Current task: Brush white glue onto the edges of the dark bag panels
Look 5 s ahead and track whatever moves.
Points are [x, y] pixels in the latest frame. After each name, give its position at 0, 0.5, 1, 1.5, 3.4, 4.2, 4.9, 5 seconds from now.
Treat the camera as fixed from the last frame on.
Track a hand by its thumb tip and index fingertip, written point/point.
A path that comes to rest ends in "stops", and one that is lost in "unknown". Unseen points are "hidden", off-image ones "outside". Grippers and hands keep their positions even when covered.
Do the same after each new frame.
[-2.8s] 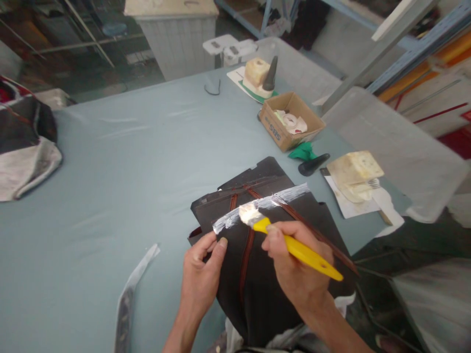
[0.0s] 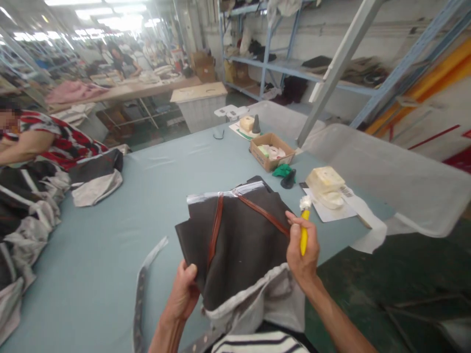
yellow-handled glue brush: [305, 227] [298, 224] [290, 228] [294, 222] [280, 207] [234, 196] [205, 208] [198, 209]
dark bag with brown trim, grey lining and studded strap: [235, 255] [186, 291] [214, 271] [239, 254] [228, 233] [226, 222] [228, 221] [230, 221]
left hand: [204, 259]/[209, 245] [106, 305]/[120, 276] unknown
right hand: [294, 225]/[291, 220] [284, 230]/[279, 223] [279, 238]/[276, 231] [280, 229]/[280, 222] [259, 206]/[271, 221] [235, 194]/[234, 196] [204, 210]/[199, 209] [197, 211]/[191, 210]

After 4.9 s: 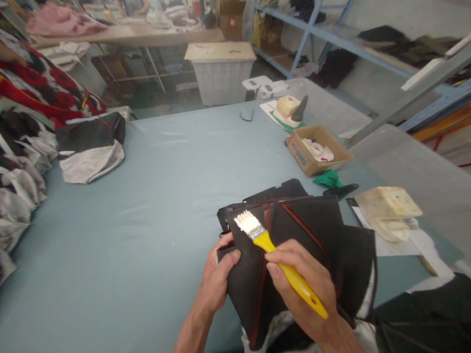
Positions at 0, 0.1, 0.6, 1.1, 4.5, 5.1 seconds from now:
yellow-handled glue brush: [277, 260] [263, 258] [279, 242] [264, 241] [341, 219] [309, 223]
dark bag with brown trim, grey lining and studded strap: [294, 270] [296, 268] [296, 261] [296, 260] hidden hidden
left hand: [239, 250]/[238, 235] [238, 249]/[236, 235] [242, 247]/[242, 238] [246, 241]/[243, 249] unknown
right hand: [273, 261]/[266, 261] [258, 260]/[251, 261] [271, 242]/[265, 242] [264, 240]/[258, 240] [338, 211]/[332, 212] [306, 219]/[302, 224]

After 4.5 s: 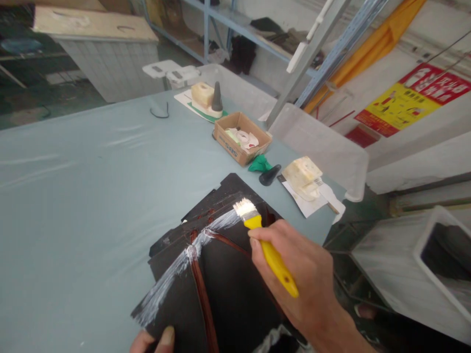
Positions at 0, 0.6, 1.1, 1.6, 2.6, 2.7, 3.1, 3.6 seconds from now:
yellow-handled glue brush: [265, 245] [237, 258] [232, 259] [216, 282] [169, 350] outside [151, 350] [180, 341]
dark bag with brown trim, grey lining and studded strap: hidden hidden [221, 310] [229, 321] [227, 345] [227, 349] [226, 348] outside
right hand: [260, 235]/[255, 237] [234, 253]/[230, 263] [227, 256]/[223, 264] [210, 279]/[206, 290] [157, 347]/outside outside outside [161, 348]/outside

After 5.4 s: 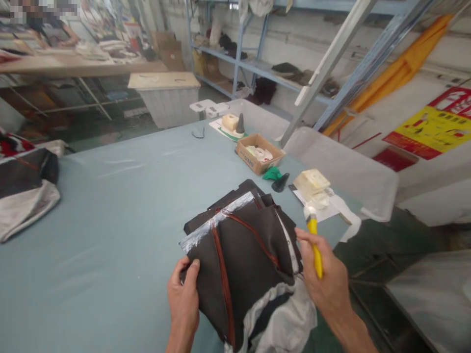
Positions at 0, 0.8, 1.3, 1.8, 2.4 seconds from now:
yellow-handled glue brush: [314, 240] [195, 249] [122, 254] [9, 205] [2, 165]
dark bag with brown trim, grey lining and studded strap: [243, 270] [130, 316] outside outside outside

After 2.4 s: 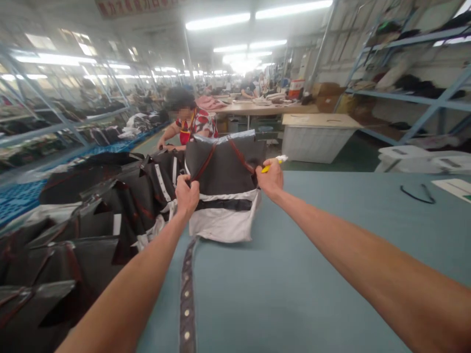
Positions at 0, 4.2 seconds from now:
yellow-handled glue brush: [274, 164] [236, 209]
right hand: [261, 167]/[263, 164] [233, 221]/[233, 220]

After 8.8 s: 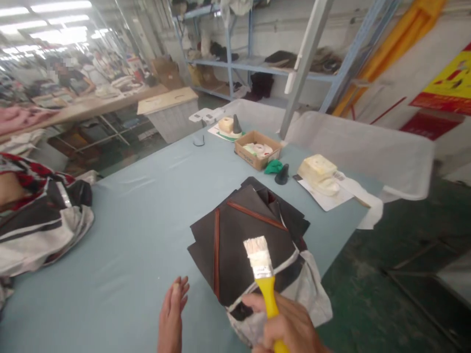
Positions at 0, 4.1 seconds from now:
yellow-handled glue brush: [268, 292] [364, 179]
right hand: [269, 337]/[273, 336] [360, 171]/[360, 178]

